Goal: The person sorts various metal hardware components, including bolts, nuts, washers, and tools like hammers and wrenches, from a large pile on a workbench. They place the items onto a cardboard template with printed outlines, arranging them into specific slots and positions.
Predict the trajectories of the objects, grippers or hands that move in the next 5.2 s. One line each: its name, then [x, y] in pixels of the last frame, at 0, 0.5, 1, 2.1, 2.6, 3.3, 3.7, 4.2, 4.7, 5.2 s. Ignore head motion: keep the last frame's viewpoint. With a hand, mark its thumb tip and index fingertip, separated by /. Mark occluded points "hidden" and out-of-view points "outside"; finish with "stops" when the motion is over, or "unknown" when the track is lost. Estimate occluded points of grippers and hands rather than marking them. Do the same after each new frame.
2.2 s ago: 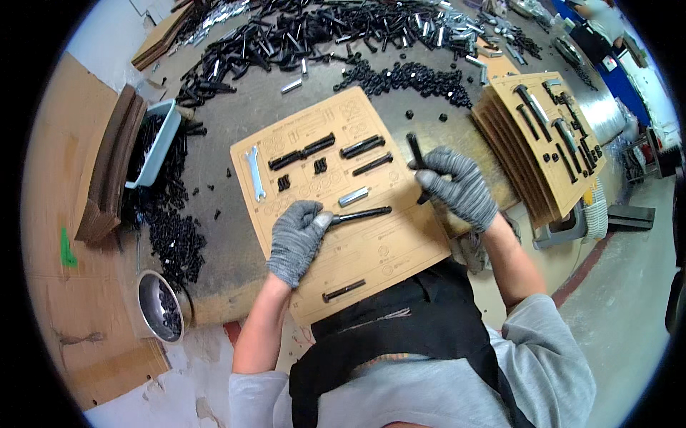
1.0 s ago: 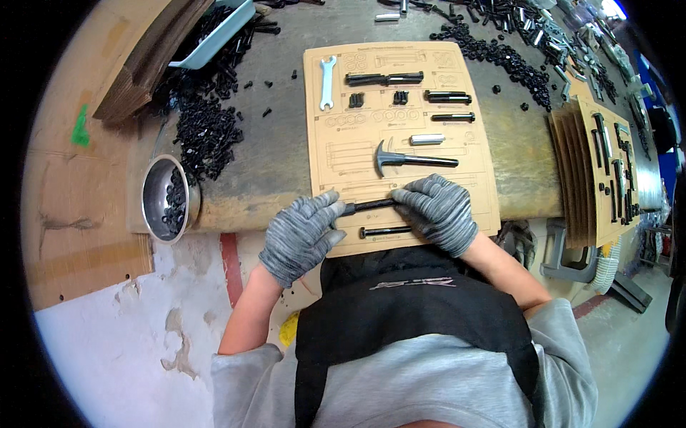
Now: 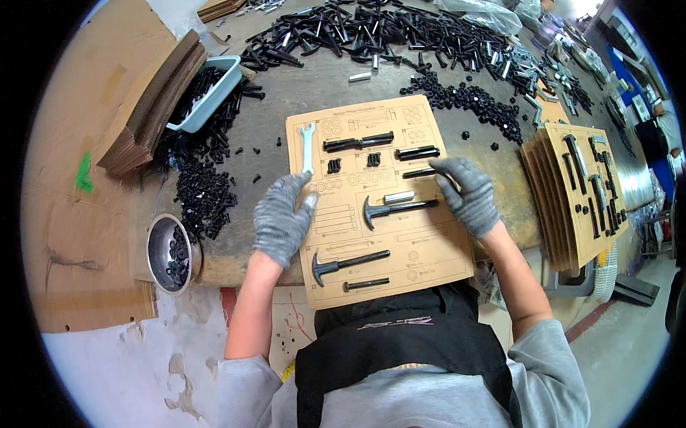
set of small black washers: hidden hidden hidden hidden [351, 174] [335, 161] [333, 122] [334, 125] stops
set of large dark washers: hidden hidden hidden hidden [362, 176] [376, 179] stops
left hand: [318, 198]/[306, 179] [317, 176]/[297, 168] [318, 176]/[298, 171] [175, 233]/[176, 228] [359, 169]/[359, 167] [337, 157]/[337, 141] [334, 117]/[335, 104] [326, 123]/[329, 108] [325, 120]/[327, 112] [325, 136]/[322, 128]
right hand: [432, 176]/[427, 160] [334, 138]/[312, 111] [333, 139]/[305, 119] [401, 141]/[389, 130] [360, 175]/[361, 163] [399, 142]/[398, 137] [368, 121]/[368, 118] [347, 120]/[344, 117] [347, 130]/[347, 125] [343, 133]/[345, 130]

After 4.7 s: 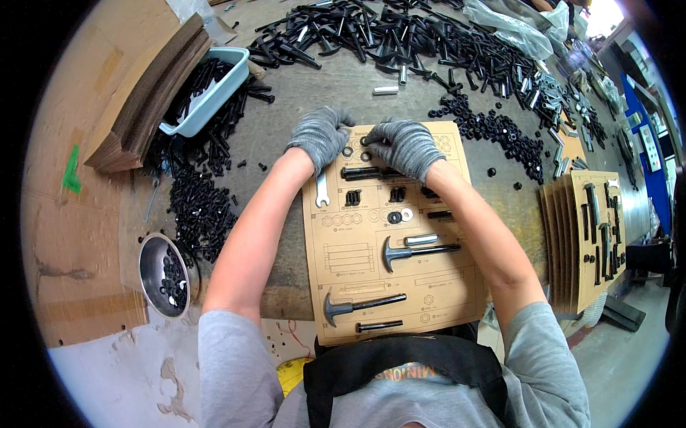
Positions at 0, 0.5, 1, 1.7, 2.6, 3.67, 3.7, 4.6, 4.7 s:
left hand: [345, 135]/[346, 125] [343, 154]/[340, 143] [346, 153]/[344, 144] [367, 230]/[368, 215] [378, 232]/[378, 211] [374, 223]/[377, 207] [366, 221]/[369, 205] [362, 228]/[364, 210] [344, 228]/[348, 209]
right hand: [370, 151]/[368, 144] [364, 154]/[365, 149] [357, 149]/[359, 145] [415, 228]/[411, 212] [406, 237]/[403, 214] [417, 230]/[412, 209] [417, 230]/[412, 209] [426, 212]/[421, 189] [478, 189]/[476, 169]

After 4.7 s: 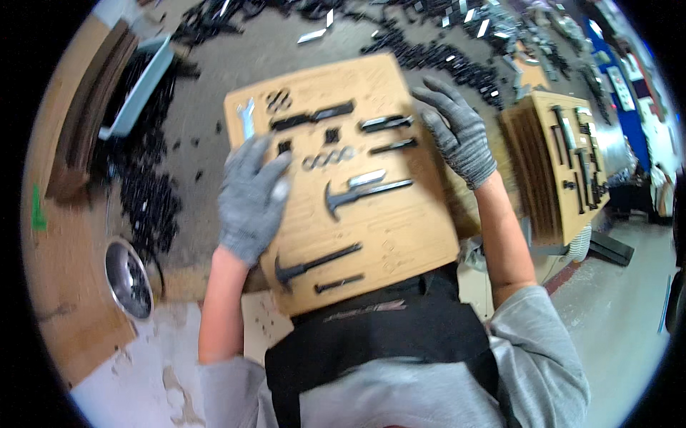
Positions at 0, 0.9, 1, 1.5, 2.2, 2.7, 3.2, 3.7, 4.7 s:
set of four black nuts: hidden hidden hidden hidden hidden [455, 129] [473, 143] [377, 77] [372, 75]
left hand: [282, 182]/[283, 161] [221, 202]/[223, 195] [223, 200]/[224, 193] [249, 163]/[251, 150] [436, 131]/[434, 122] [438, 134]/[443, 127] [463, 157]/[455, 147] [365, 78]/[353, 72] [359, 88]/[352, 66]
right hand: [426, 116]/[420, 95] [428, 81]/[428, 70] [414, 62]/[415, 48] [445, 144]/[441, 126] [486, 160]/[489, 146] [466, 137]/[469, 123] [469, 153]/[470, 145] [389, 82]/[393, 76] [389, 81]/[393, 65]

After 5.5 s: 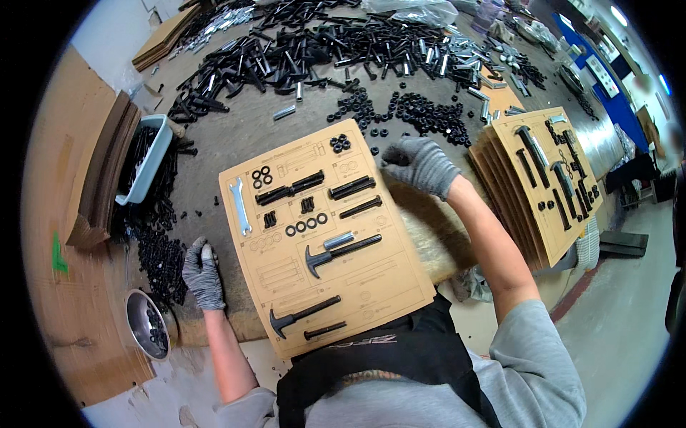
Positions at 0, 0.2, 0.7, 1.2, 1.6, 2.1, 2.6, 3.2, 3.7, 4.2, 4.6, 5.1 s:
pair of black nuts: [384, 163] [347, 163] stops
black hex nut: hidden hidden hidden hidden [403, 164] [384, 269] [371, 291] [371, 291] [370, 293] stops
black hex nut: hidden hidden hidden hidden hidden hidden [385, 296] [379, 309] [367, 314] stops
right hand: [385, 166]/[387, 159] [354, 167]/[350, 158] [377, 150]/[375, 143] [384, 227]/[382, 216] [408, 167]/[405, 159] [388, 275]/[388, 261] [392, 299]/[393, 289] [386, 312]/[386, 300] [377, 296]/[377, 283] [396, 215]/[395, 205] [385, 214]/[386, 204] [403, 70]/[412, 72]

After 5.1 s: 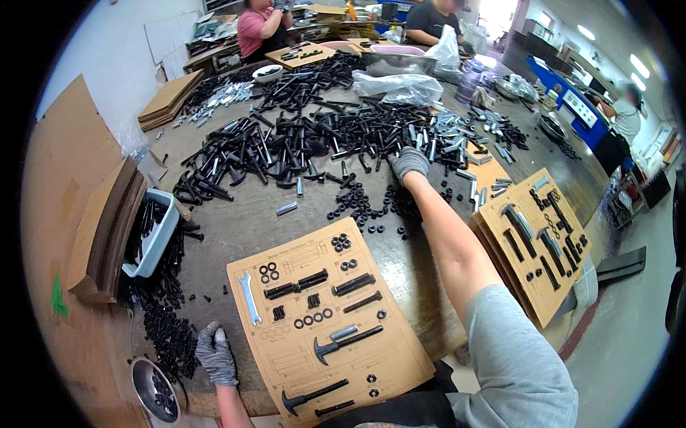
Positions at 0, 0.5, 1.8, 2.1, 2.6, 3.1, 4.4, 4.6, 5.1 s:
silver metal sleeve: hidden [395, 167] [312, 380] stops
long black bolt: hidden hidden hidden hidden [168, 225] [382, 350] [375, 355] stops
left hand: [218, 331]/[216, 325] [216, 331]/[212, 323] [144, 241]/[144, 236] [152, 243]/[149, 239] [164, 247]/[164, 228] [365, 360]/[367, 351] [266, 387]/[263, 380] [256, 390]/[253, 384] [306, 342]/[308, 333]
right hand: [394, 158]/[403, 157] [399, 176]/[402, 172] [331, 382]/[331, 374] [331, 382]/[324, 373] [322, 371]/[321, 358] [398, 350]/[393, 340] [332, 371]/[330, 361] [363, 332]/[362, 325] [414, 235]/[415, 222]

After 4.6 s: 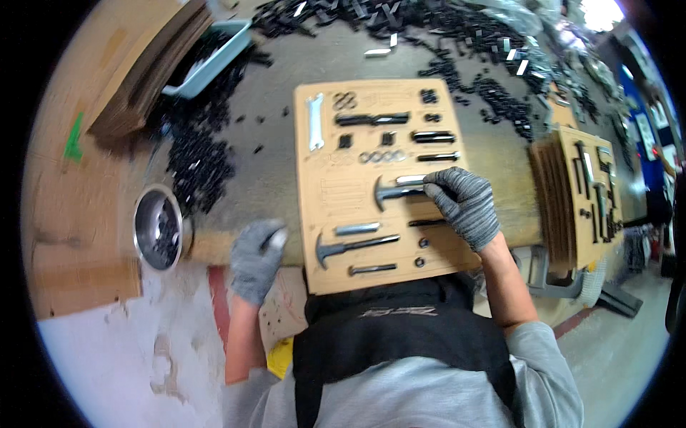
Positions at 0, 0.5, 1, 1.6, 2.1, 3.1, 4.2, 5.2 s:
printed cardboard template: [384, 182] [384, 182] [384, 182] [384, 182] [384, 182] [384, 182] [382, 181] [403, 167]
black T-handle bolt: [408, 192] [408, 192] [408, 192] [408, 192] [408, 192] [408, 192] [408, 192] [423, 183]
black T-handle bolt: [354, 245] [354, 245] [354, 245] [354, 245] [354, 245] [354, 245] [354, 245] [356, 226]
small silver wrench: [315, 122] [315, 122] [315, 122] [315, 122] [315, 122] [315, 122] [315, 122] [341, 96]
set of small black washers: [345, 101] [345, 101] [345, 101] [345, 101] [345, 101] [345, 101] [345, 101] [374, 81]
set of large dark washers: [382, 156] [382, 156] [382, 156] [382, 156] [382, 156] [382, 156] [382, 156] [398, 142]
set of four black nuts: [429, 96] [429, 96] [429, 96] [429, 96] [429, 96] [429, 96] [429, 96] [456, 92]
pair of black nuts: [432, 118] [432, 118] [432, 118] [432, 118] [432, 118] [432, 118] [432, 118] [456, 113]
black hex nut: [449, 175] [449, 175] [449, 175] [449, 175] [449, 175] [449, 175] [449, 175] [468, 175]
silver metal sleeve: [357, 229] [357, 229] [357, 229] [357, 229] [357, 229] [357, 229] [357, 229] [362, 210]
set of four black nuts: hidden hidden [488, 142] [487, 141] [458, 99] [331, 164] [326, 165] [347, 138]
left hand: [279, 237]/[278, 229] [369, 174]/[374, 164] [475, 119]/[480, 110] [473, 123]/[469, 116] [461, 101]/[457, 91] [325, 170]/[322, 159] [305, 288]/[305, 280] [299, 255]/[299, 236]
right hand: [427, 187]/[428, 180] [487, 124]/[490, 114] [492, 142]/[493, 146] [495, 150]/[497, 143] [488, 142]/[494, 136] [346, 165]/[343, 157] [437, 85]/[434, 79] [466, 111]/[460, 104]

